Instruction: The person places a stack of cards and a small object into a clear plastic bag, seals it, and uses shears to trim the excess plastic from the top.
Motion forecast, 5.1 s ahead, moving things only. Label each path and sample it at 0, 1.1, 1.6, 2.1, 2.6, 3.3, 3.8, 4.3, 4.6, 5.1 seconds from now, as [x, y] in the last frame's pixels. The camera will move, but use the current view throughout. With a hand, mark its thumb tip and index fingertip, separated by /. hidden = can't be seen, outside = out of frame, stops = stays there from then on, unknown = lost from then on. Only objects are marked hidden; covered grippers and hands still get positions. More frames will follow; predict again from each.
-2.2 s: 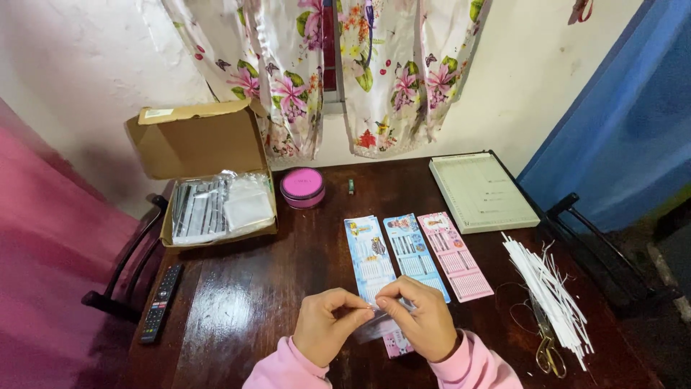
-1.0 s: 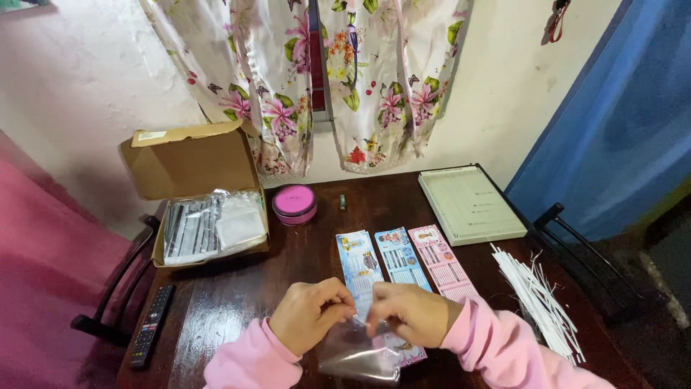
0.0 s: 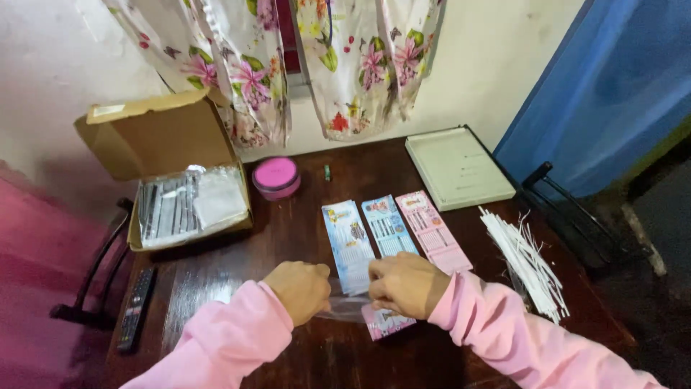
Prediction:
clear plastic bag: [350, 309] [365, 353] [371, 359] [371, 359] [371, 359] [366, 331] [376, 335] [351, 317] [362, 317] [353, 335]
stack of pink cards: [388, 321] [381, 315] [380, 315] [383, 315] [382, 315] [383, 301] [383, 303] [385, 278] [387, 273] [394, 279]
left hand: [330, 314]/[314, 301] [350, 364]/[347, 357] [350, 364]/[351, 361] [347, 366]/[352, 365] [352, 369]/[350, 363] [354, 343]/[350, 338] [369, 342]/[366, 336] [336, 304]/[337, 304] [332, 308]/[342, 309] [361, 311]/[353, 294]
right hand: [374, 307]/[375, 296] [377, 310]/[411, 296] [376, 311]/[408, 296] [378, 314]/[404, 297] [376, 315]/[405, 293] [378, 314]/[394, 299] [382, 309]/[392, 294] [391, 282]/[397, 256] [390, 277]/[392, 247] [395, 287]/[401, 256]

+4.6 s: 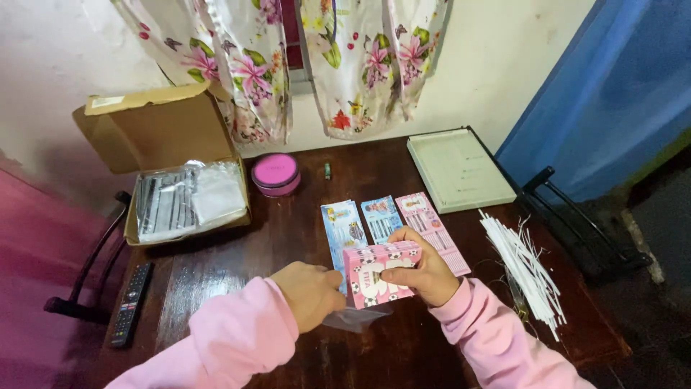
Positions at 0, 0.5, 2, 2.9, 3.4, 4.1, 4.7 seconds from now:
clear plastic bag: [354, 318] [344, 336] [363, 323] [385, 268] [395, 240] [390, 248] [375, 266]
stack of pink cards: [381, 273] [387, 280] [389, 278] [385, 249] [395, 231] [390, 230] [374, 263]
left hand: [325, 307]/[335, 308] [353, 312]/[346, 295] [378, 299]/[376, 238] [382, 252]/[366, 190] [396, 251]/[374, 175] [383, 249]/[389, 228] [376, 235]/[378, 221]
right hand: [384, 277]/[387, 247] [388, 288]/[396, 257] [399, 281]/[392, 239] [389, 253]/[383, 206] [420, 228]/[401, 191] [403, 210]/[389, 178] [395, 231]/[381, 211]

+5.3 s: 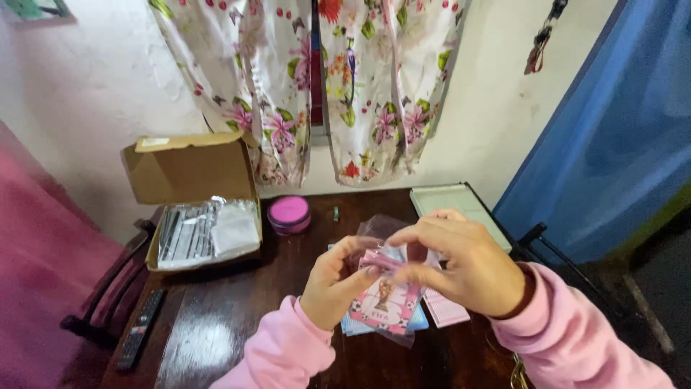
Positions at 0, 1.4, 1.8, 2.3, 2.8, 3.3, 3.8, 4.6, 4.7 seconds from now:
clear plastic bag: [385, 283] [377, 260] [360, 274] [362, 286] [367, 297] [367, 299] [387, 308] [425, 286] [429, 287]
stack of pink cards: [385, 293] [376, 267] [356, 281] [353, 294] [359, 302] [366, 305] [385, 316] [424, 294] [428, 295]
left hand: [377, 276]/[378, 252] [363, 293]/[368, 263] [354, 305]/[342, 265] [333, 300]/[331, 269] [346, 313]/[342, 275] [340, 308]/[342, 284] [375, 290]/[381, 273] [423, 236]/[434, 236] [422, 237]/[431, 236]
right hand: [396, 271]/[394, 251] [377, 230]/[376, 207] [386, 278]/[378, 244] [380, 301]/[373, 284] [378, 311]/[375, 287] [376, 290]/[378, 282] [412, 300]/[405, 287] [488, 301]/[486, 255] [477, 313]/[481, 262]

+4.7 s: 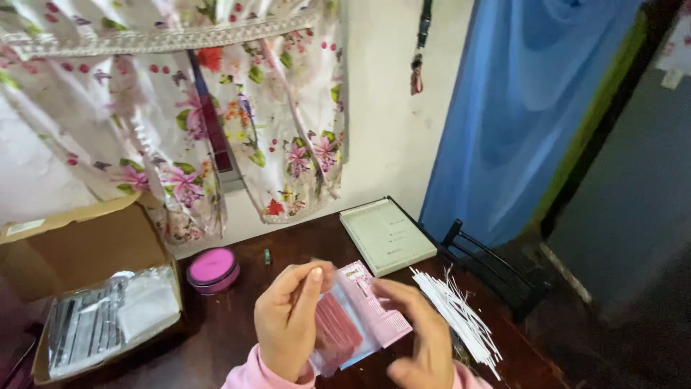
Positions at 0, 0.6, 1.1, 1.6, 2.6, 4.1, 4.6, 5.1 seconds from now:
clear plastic bag: [335, 322] [357, 323] [337, 341] [333, 352] [390, 355] [340, 339] [333, 349] [332, 367]
stack of pink cards: [335, 331] [358, 341] [342, 360] [332, 370] [384, 368] [341, 350] [330, 358] [324, 383]
gold-handled shears: hidden hidden hidden hidden hidden [456, 369] outside [442, 357]
left hand: [319, 272]/[329, 269] [311, 295]/[299, 280] [296, 341]/[294, 328] [313, 353]/[323, 335] [374, 339]/[383, 328] [319, 331]/[325, 314] [312, 333]/[322, 321] [314, 340]/[325, 334]
right hand: [381, 335]/[379, 282] [399, 291]/[389, 301] [362, 305]/[358, 314] [366, 319]/[359, 328] [434, 332]/[428, 336] outside outside outside/[480, 361]

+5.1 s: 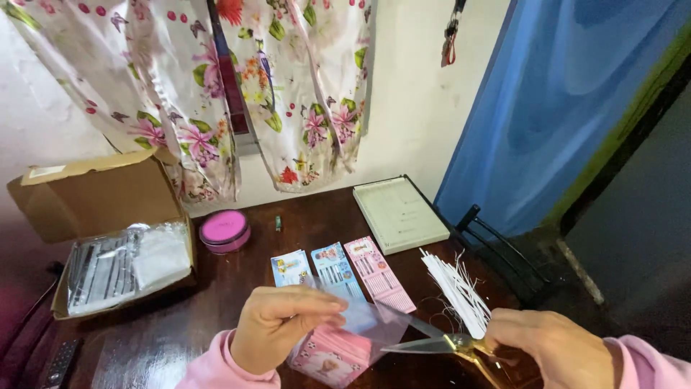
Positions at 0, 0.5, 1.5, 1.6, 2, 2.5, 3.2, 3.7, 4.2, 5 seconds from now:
clear plastic bag: [340, 341] [315, 350] [322, 355] [321, 355] [325, 354] [326, 354] [331, 352] [347, 341] [403, 312] [442, 303]
stack of pink cards: [330, 357] [308, 366] [316, 379] [317, 377] [321, 371] [319, 364] [328, 365] [344, 352] [398, 319] [438, 307]
gold-handled shears: [456, 344] [426, 344] [428, 350] [423, 346] [412, 339] [416, 333] [397, 324] [407, 323] [439, 311] [488, 316]
left hand: [324, 313]/[336, 308] [302, 322]/[313, 315] [309, 328]/[286, 298] [311, 328]/[285, 286] [311, 325]/[290, 266] [309, 322]/[290, 262] [323, 323]/[303, 255] [338, 314]/[322, 246] [394, 289]/[384, 232] [442, 287]/[440, 250]
right hand: [494, 388]/[496, 352] outside/[479, 357] [470, 379]/[491, 357] [462, 381]/[482, 356] [452, 377]/[469, 350] [456, 382]/[469, 353] [435, 370]/[446, 337] [436, 368]/[451, 339] [467, 349]/[480, 333] [481, 336]/[498, 336]

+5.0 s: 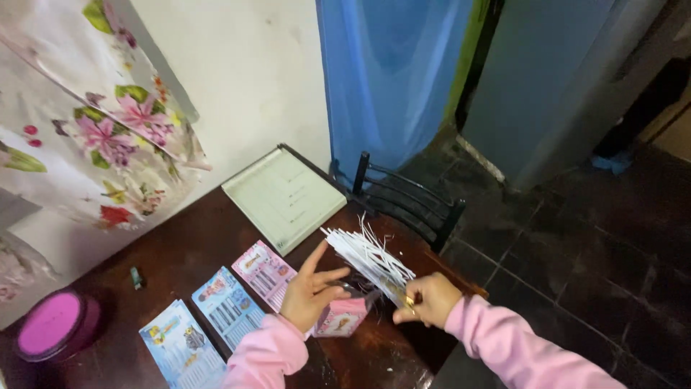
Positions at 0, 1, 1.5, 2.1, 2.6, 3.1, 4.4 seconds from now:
clear plastic bag: [343, 311] hidden hidden hidden outside hidden hidden
stack of pink cards: [340, 319] hidden hidden hidden outside hidden hidden
gold-handled shears: [397, 295] hidden hidden hidden [355, 314] [355, 314] hidden
round pink tin: [57, 326] [57, 326] [36, 341] [77, 388] [77, 388] [89, 383] outside
right hand: [394, 325]/[412, 313] outside outside/[49, 353] outside/[228, 388] outside [123, 371]/[143, 329] outside

